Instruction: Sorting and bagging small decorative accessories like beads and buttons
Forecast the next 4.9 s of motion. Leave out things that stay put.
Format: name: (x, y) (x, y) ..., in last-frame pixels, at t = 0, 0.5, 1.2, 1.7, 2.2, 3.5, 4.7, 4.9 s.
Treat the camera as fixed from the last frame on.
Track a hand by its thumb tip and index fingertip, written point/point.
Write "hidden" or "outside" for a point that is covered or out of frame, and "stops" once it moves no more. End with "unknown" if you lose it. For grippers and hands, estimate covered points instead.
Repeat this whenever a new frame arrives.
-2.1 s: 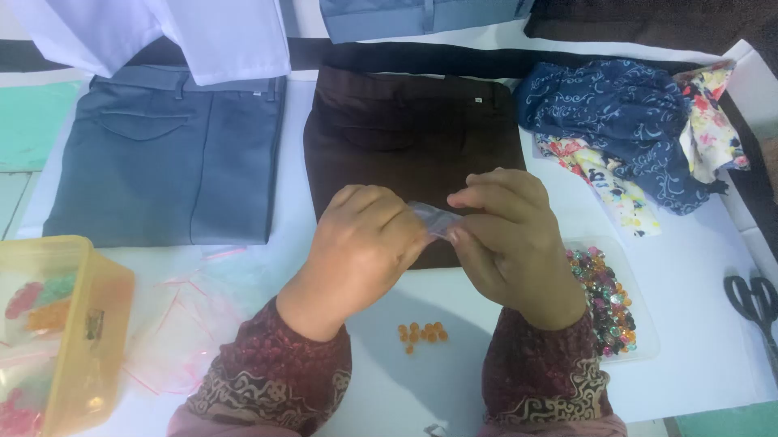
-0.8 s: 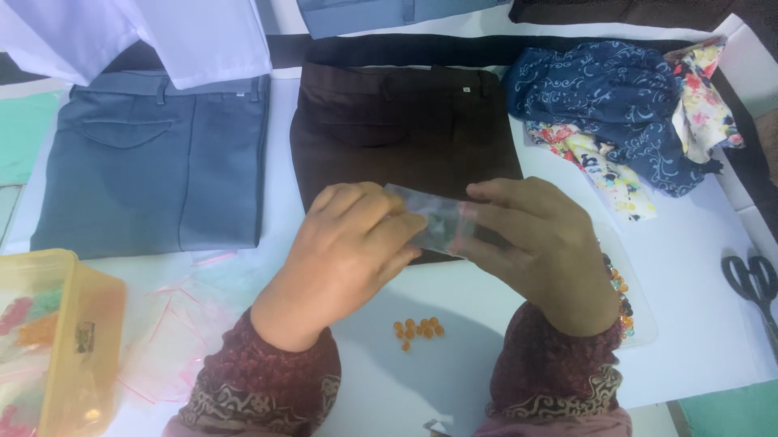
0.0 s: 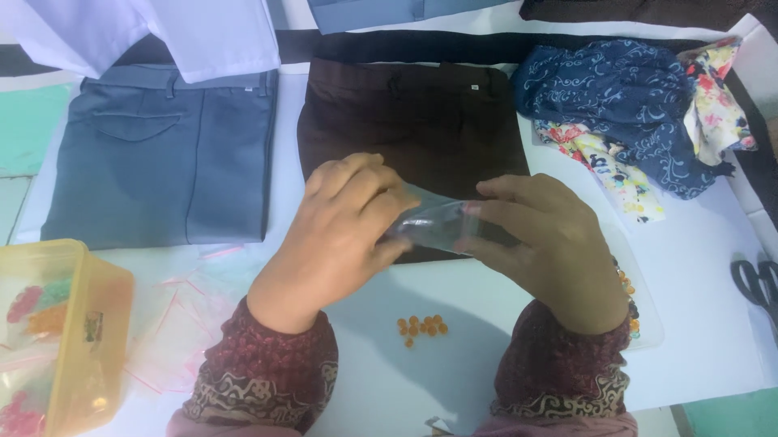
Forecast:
small clear zip bag: (434, 221) (415, 247) (418, 245) (385, 309) (389, 312) (385, 306) (379, 302) (382, 308)
bunch of orange beads: (421, 328) (421, 328) (421, 328) (421, 328) (415, 325) (405, 319) (406, 329) (403, 328)
left hand: (408, 235)/(413, 200) (429, 276)/(432, 216) (438, 260)/(434, 224) (400, 333)/(397, 288) (405, 333)/(399, 289) (401, 336)/(397, 282) (398, 332)/(395, 280) (398, 339)/(398, 285)
right hand: (456, 239)/(472, 209) (424, 245)/(427, 233) (443, 246)/(430, 230) (440, 315)/(442, 314) (438, 316)/(459, 325) (426, 313)/(432, 315) (420, 319)/(429, 320) (418, 318)/(420, 307)

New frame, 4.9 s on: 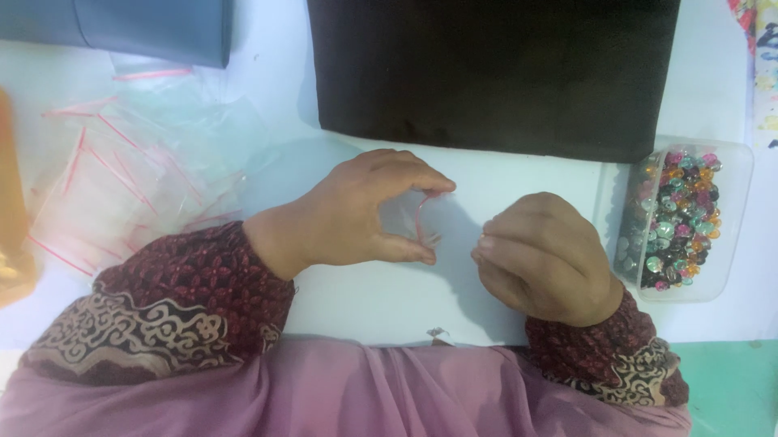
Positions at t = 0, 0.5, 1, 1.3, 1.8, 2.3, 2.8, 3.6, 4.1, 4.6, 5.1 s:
small clear zip bag: (416, 218) (426, 228) (415, 213) (396, 175) (404, 188) (436, 229) (399, 190) (425, 233) (427, 228) (437, 208) (435, 206)
bunch of orange beads: (435, 243) (429, 242) (423, 241) (419, 240) (405, 224) (390, 205) (373, 185) (423, 212) (429, 209) (412, 221) (413, 219)
left hand: (430, 264)/(446, 191) (445, 277)/(455, 203) (430, 252)/(445, 184) (422, 213)/(421, 142) (428, 228)/(427, 154) (441, 269)/(461, 205) (421, 237)/(423, 155) (433, 286)/(467, 162) (433, 255)/(460, 205) (424, 199)/(428, 202) (420, 191)/(424, 188)
right hand: (474, 254)/(484, 245) (448, 248)/(459, 250) (472, 252)/(483, 241) (456, 244)/(468, 225) (412, 237)/(426, 241) (464, 248)/(468, 242) (433, 270)/(438, 251) (456, 246)/(453, 218) (465, 231)/(459, 232) (468, 205)/(466, 201) (469, 194)/(469, 199)

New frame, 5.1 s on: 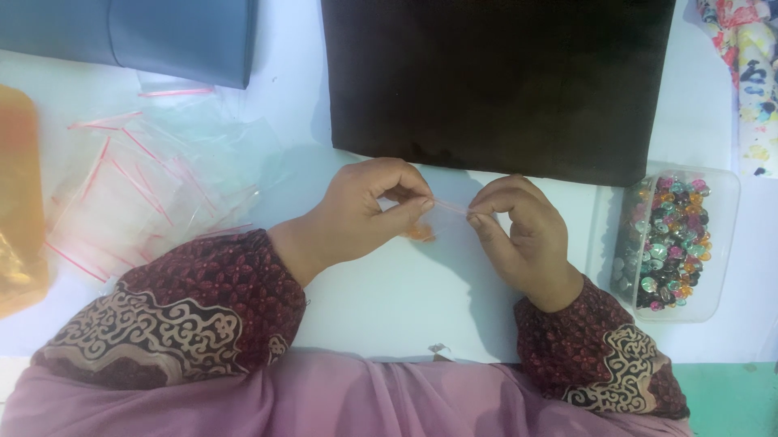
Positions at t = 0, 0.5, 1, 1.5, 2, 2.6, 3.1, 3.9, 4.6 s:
small clear zip bag: (440, 218) (438, 217) (447, 220) (431, 213) (438, 208) (438, 199) (428, 216) stops
bunch of orange beads: (419, 231) (416, 230) (429, 228) (439, 240) (447, 234) (436, 236) (427, 238) stops
left hand: (426, 203)/(431, 201) (422, 194)/(423, 203) (428, 197)/(431, 199) (425, 197)/(418, 125) (424, 240)/(432, 229) (434, 236)/(426, 231) (417, 255)/(409, 235) (410, 261)/(417, 247) (412, 260)/(406, 242)
right hand: (473, 208)/(472, 212) (473, 211)/(470, 209) (435, 230)/(438, 220) (473, 218)/(476, 176) (458, 232)/(463, 228) (443, 247)/(450, 235) (459, 239)/(456, 239) (456, 248)/(435, 247) (460, 246)/(444, 250)

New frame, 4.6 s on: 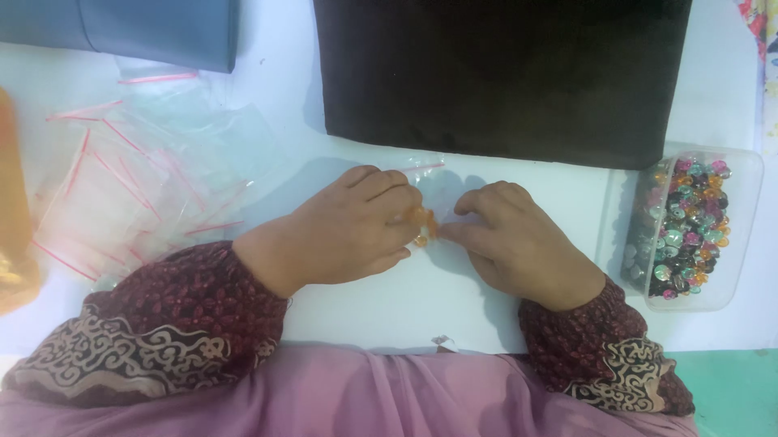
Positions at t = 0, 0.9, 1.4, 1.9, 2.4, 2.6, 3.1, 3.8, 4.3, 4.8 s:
left hand: (414, 249)/(407, 230) (405, 240)/(401, 229) (406, 237)/(409, 230) (406, 230)/(407, 221) (399, 235)/(408, 219) (401, 242)/(408, 226) (399, 241)/(412, 231) (400, 248)/(415, 237) (404, 257)/(425, 249) (398, 246)/(425, 238)
right hand: (465, 232)/(448, 237) (461, 222)/(437, 220) (451, 231)/(432, 233) (466, 217)/(441, 217) (459, 219)/(438, 217) (460, 220)/(440, 218) (469, 222)/(445, 224) (465, 227)/(443, 237) stops

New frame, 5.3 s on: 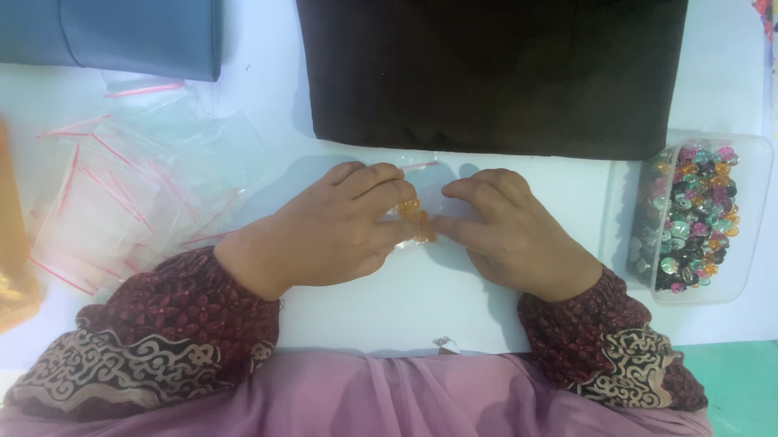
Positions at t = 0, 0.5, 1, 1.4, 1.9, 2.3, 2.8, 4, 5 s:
left hand: (389, 226)/(425, 230) (403, 229)/(418, 226) (395, 237)/(425, 230) (396, 245)/(429, 238) (389, 239)/(406, 239) (397, 224)/(394, 222) (402, 227)/(401, 206) (398, 254)/(406, 229) (396, 221)/(368, 222)
right hand: (460, 217)/(434, 221) (462, 212)/(423, 217) (463, 217)/(430, 218) (455, 227)/(436, 224) (428, 234)/(435, 224) (431, 257)/(424, 224) (419, 240)/(423, 218) (425, 248)/(426, 228) (457, 207)/(464, 199)

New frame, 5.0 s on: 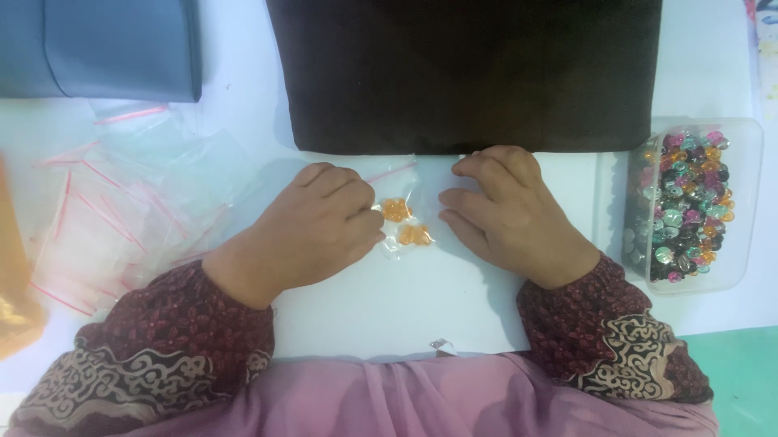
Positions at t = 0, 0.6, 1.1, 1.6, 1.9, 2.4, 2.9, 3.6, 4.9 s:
small clear zip bag: (400, 211) (404, 209) (403, 218) (400, 230) (402, 225) (419, 199) (438, 183) (206, 355) hidden
bunch of orange beads: (404, 222) (406, 224) (405, 230) (402, 243) (406, 232) (405, 220) (418, 206) (206, 379) hidden
left hand: (383, 224)/(355, 227) (394, 249)/(405, 186) (396, 239)/(399, 196) (382, 211)/(406, 211) (385, 233)/(392, 159) (391, 228)/(409, 190) (411, 211)/(422, 177) (140, 412)/(185, 390) (269, 387)/(269, 394)
right hand: (442, 207)/(449, 199) (426, 218)/(434, 193) (421, 226)/(426, 204) (418, 231)/(426, 211) (426, 223)/(426, 221) (437, 216)/(432, 209) (435, 212)/(442, 186) (239, 340)/(229, 329) (249, 335)/(259, 337)

